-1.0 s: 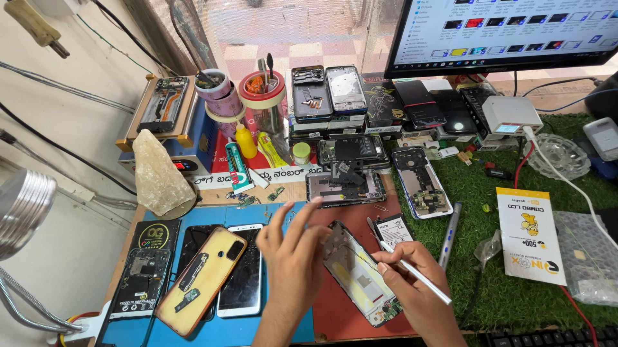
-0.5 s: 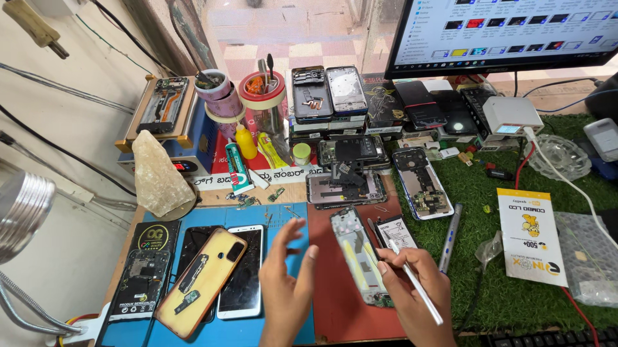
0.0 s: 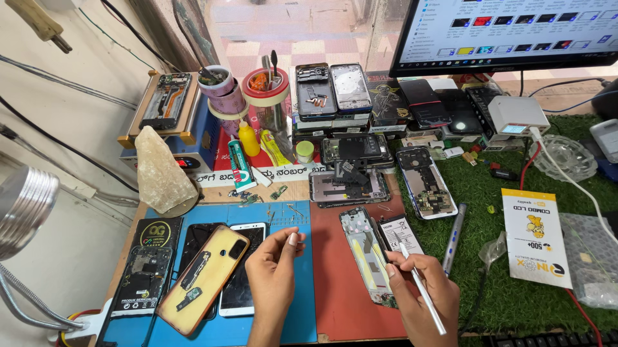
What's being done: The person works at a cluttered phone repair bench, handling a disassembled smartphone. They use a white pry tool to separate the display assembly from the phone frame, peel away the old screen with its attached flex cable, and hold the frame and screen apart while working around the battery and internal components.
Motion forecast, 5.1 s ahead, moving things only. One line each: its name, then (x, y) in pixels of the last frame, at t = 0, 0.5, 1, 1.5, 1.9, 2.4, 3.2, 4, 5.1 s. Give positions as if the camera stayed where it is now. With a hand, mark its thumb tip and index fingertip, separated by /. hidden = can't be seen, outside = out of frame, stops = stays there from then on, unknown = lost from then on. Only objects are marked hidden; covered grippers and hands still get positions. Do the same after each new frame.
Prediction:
smartphone mid-frame: (371, 258) (372, 260) (371, 260) (372, 259) (372, 260) (371, 261) (373, 261) (372, 258) (353, 265)
silver-white pry tool: (421, 285) (422, 285) (423, 286) (423, 285) (422, 286) (422, 288) (424, 288) (431, 282) (418, 300)
left hand: (294, 235)/(298, 227) (290, 241)/(296, 239) (285, 239)/(292, 236) (282, 257)/(304, 231) (278, 255)/(290, 232) (281, 245)/(282, 232) (278, 240)/(281, 235) (329, 269)/(320, 245) (308, 252)/(349, 245)
right hand: (392, 269)/(403, 266) (395, 268)/(406, 266) (394, 270)/(404, 267) (395, 269)/(406, 267) (395, 271)/(406, 268) (394, 272)/(404, 268) (396, 271)/(405, 268) (400, 267)/(411, 263) (401, 290)/(398, 282)

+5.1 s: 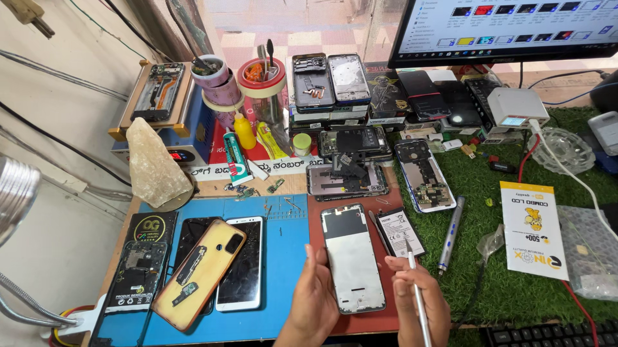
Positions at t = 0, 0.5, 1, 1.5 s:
smartphone mid-frame: (352, 258) (343, 247) stops
silver-white pry tool: (418, 293) (411, 291) (406, 302) (400, 302)
left hand: (307, 246)/(348, 238) (335, 252)/(338, 230) (342, 254)/(326, 223) (342, 251)/(318, 215)
right hand: (400, 284)/(398, 275) (383, 280)/(387, 274) (393, 295)/(393, 284) (391, 297)/(392, 287)

